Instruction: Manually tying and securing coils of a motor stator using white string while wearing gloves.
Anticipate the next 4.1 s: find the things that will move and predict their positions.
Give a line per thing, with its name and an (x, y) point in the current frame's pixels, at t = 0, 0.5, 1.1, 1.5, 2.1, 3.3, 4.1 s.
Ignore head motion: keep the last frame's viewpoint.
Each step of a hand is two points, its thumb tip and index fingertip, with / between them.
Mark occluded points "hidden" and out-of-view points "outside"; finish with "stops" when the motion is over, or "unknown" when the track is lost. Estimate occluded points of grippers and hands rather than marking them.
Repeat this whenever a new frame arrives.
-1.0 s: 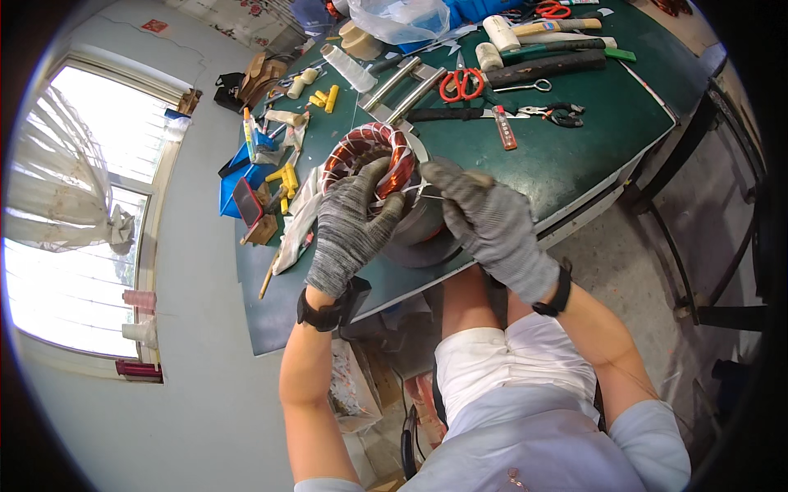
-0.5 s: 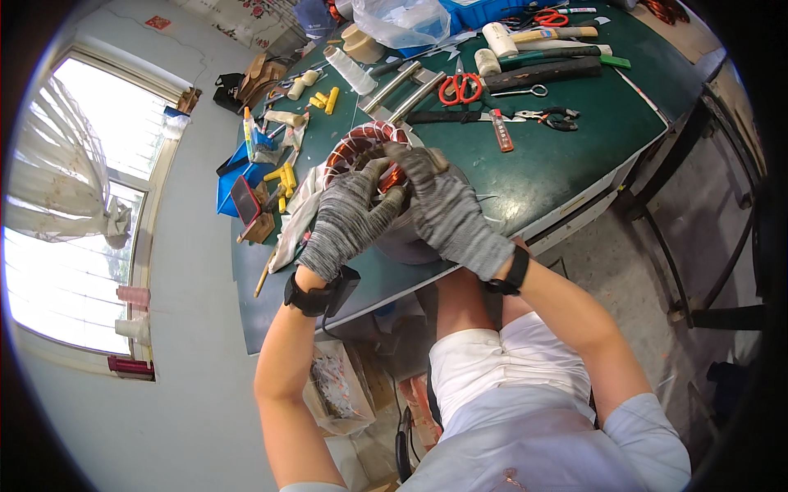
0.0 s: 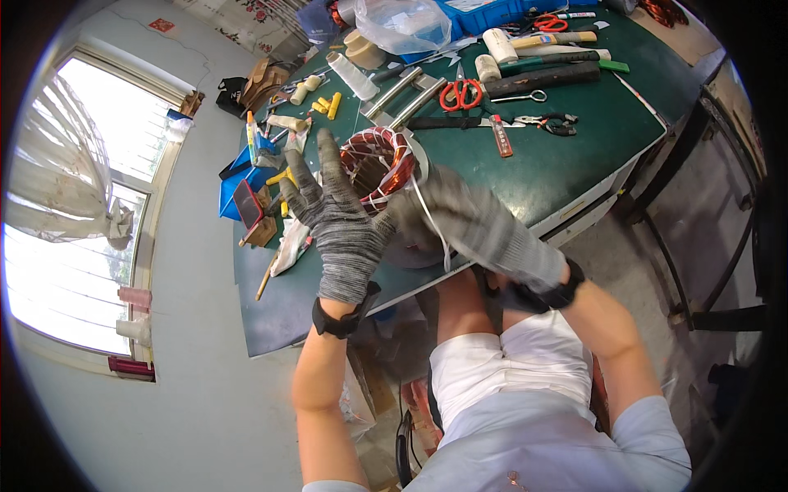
white binding string: (432, 224) (503, 220) (437, 282) (422, 215) (481, 249) (433, 210) (398, 192)
left hand: (401, 195)/(329, 136) (403, 198)/(388, 158) (400, 203)/(403, 156) (395, 203)/(404, 159) (396, 210)/(396, 179) (414, 201)/(393, 192) (416, 190)/(352, 141)
right hand: (426, 234)/(407, 218) (603, 241)/(597, 229) (439, 230)/(437, 235) (441, 231)/(424, 234) (433, 193)/(415, 194) (437, 203)/(415, 162) (413, 185)/(389, 166)

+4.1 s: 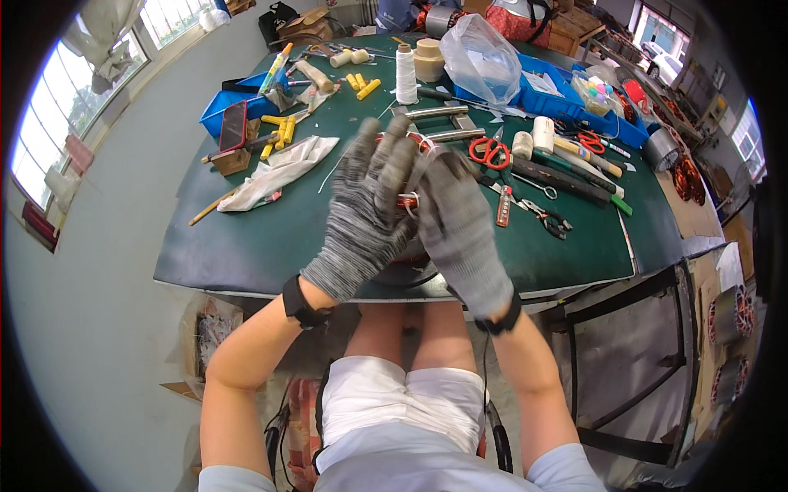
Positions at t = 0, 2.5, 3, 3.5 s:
white binding string: (411, 204) (471, 237) (446, 230) (437, 225)
left hand: (424, 210)/(409, 134) (402, 228)/(405, 204) (402, 223)/(400, 200) (397, 222)/(391, 193)
right hand: (425, 205)/(421, 176) (512, 217)/(512, 190) (456, 202)/(437, 179) (420, 187)/(391, 157)

